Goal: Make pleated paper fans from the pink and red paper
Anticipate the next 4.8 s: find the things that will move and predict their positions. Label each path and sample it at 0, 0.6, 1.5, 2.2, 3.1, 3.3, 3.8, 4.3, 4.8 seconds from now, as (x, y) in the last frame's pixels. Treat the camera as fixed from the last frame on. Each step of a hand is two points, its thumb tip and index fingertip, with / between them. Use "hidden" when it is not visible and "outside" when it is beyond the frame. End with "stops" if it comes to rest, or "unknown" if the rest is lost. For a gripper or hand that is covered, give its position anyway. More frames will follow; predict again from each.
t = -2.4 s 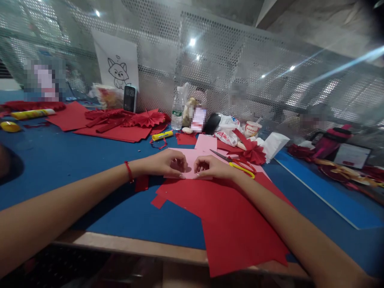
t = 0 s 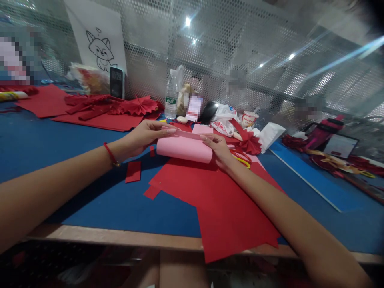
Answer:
pink paper sheet: (185, 147) (178, 158) (189, 160) (190, 159) (191, 159) (191, 159) (189, 160) (194, 158) (193, 159)
left hand: (176, 133)/(177, 131) (176, 133)/(176, 130) (186, 171)/(180, 172) (188, 167)/(180, 166) (186, 167)/(179, 165) (186, 168)/(178, 166) (183, 168)/(195, 157) (183, 168)/(195, 155) (190, 172)/(200, 160)
right hand: (200, 137)/(197, 135) (199, 140)/(196, 134) (195, 169)/(200, 171) (198, 166)/(201, 168) (200, 165)/(199, 166) (200, 166)/(199, 166) (199, 166)/(197, 163) (174, 202)/(183, 167) (209, 200)/(209, 171)

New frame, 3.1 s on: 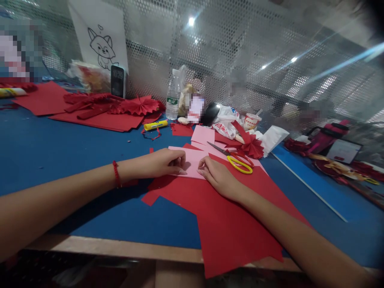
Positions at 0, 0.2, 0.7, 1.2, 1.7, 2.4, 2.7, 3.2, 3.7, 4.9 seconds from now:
pink paper sheet: (192, 162) (192, 163) (190, 163) (196, 162) (194, 163) (186, 167) (190, 162) (203, 141) (194, 155) (189, 152)
left hand: (187, 171)/(179, 169) (187, 172)/(179, 170) (184, 172)/(197, 161) (183, 172)/(197, 158) (191, 177)/(202, 164) (148, 225)/(169, 185) (157, 202)/(172, 169) (193, 147)/(195, 135) (192, 156)/(201, 138) (187, 159)/(189, 159)
right hand: (201, 169)/(200, 170) (201, 170)/(200, 170) (200, 170)/(198, 167) (174, 210)/(183, 171) (210, 208)/(210, 175) (211, 208)/(210, 175) (200, 191)/(194, 171) (210, 144)/(208, 144) (195, 150)/(189, 150) (193, 159)/(194, 163)

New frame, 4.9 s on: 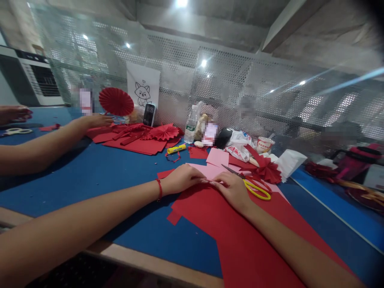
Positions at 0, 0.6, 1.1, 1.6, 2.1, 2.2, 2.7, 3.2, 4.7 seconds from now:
pink paper sheet: (207, 174) (210, 178) (208, 179) (208, 179) (207, 179) (208, 179) (208, 184) (208, 184) (211, 177)
left hand: (206, 180)/(207, 181) (203, 177)/(208, 175) (205, 183)/(204, 185) (208, 186)/(200, 186) (208, 185)/(203, 185) (209, 186)/(203, 185) (208, 195)/(201, 193) (209, 194)/(196, 189) (208, 178)/(212, 168)
right hand: (211, 181)/(212, 185) (215, 175)/(216, 182) (212, 182)/(213, 188) (210, 183)/(212, 189) (209, 184)/(211, 189) (209, 184)/(210, 188) (211, 192)/(217, 196) (208, 191)/(216, 195) (214, 176)/(223, 185)

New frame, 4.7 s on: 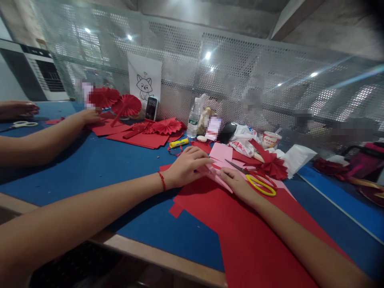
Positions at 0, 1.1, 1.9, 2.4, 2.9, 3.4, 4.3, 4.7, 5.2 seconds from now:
pink paper sheet: (214, 172) (215, 173) (207, 191) stops
left hand: (211, 173)/(215, 163) (214, 167)/(214, 168) (210, 174)/(210, 175) (211, 171)/(212, 168) (211, 168)/(213, 166) (214, 170)/(212, 167) (214, 168)/(212, 164) (215, 169)/(216, 166) (214, 169)/(214, 167)
right hand: (216, 171)/(226, 180) (214, 172)/(214, 167) (214, 175)/(213, 173) (216, 173)/(216, 170) (217, 171)/(217, 170) (217, 171)/(217, 173) stops

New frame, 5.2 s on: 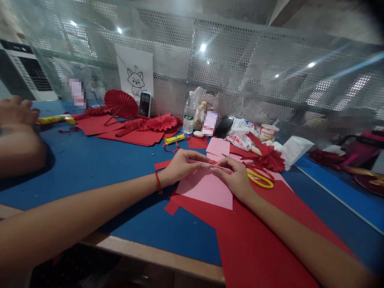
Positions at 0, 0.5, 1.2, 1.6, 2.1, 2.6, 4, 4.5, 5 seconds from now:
pink paper sheet: (205, 186) (206, 184) (206, 186) (206, 186) (205, 186) (204, 186) (202, 184) (210, 181) (210, 176)
left hand: (209, 164)/(210, 162) (210, 165)/(212, 162) (210, 171)/(213, 163) (211, 166)/(212, 163) (210, 166)/(212, 164) (210, 166)/(211, 165) (208, 168)/(205, 166) (204, 166)/(201, 164) (202, 157)/(196, 160)
right hand: (211, 167)/(215, 168) (211, 166)/(215, 168) (212, 167)/(217, 170) (212, 167)/(217, 170) (210, 168)/(216, 171) (211, 169)/(215, 172) (216, 169)/(217, 172) (222, 167)/(227, 172) (229, 165)/(232, 167)

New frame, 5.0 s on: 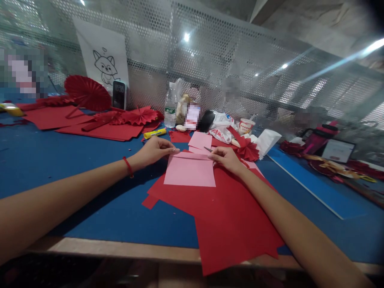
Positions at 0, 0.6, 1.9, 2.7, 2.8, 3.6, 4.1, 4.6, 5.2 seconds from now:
pink paper sheet: (190, 169) (185, 172) (197, 166) (193, 161) (193, 160) (195, 164) (193, 172) (186, 178) (189, 172)
left hand: (182, 150)/(177, 154) (185, 164)/(187, 154) (189, 152)/(192, 148) (181, 143)/(179, 146) (182, 142)/(179, 145) (185, 143)/(193, 149) (190, 159)/(194, 146) (188, 157)/(190, 154) (190, 160)/(190, 150)
right hand: (209, 157)/(212, 159) (204, 157)/(205, 159) (214, 147)/(213, 142) (207, 149)/(210, 141) unknown

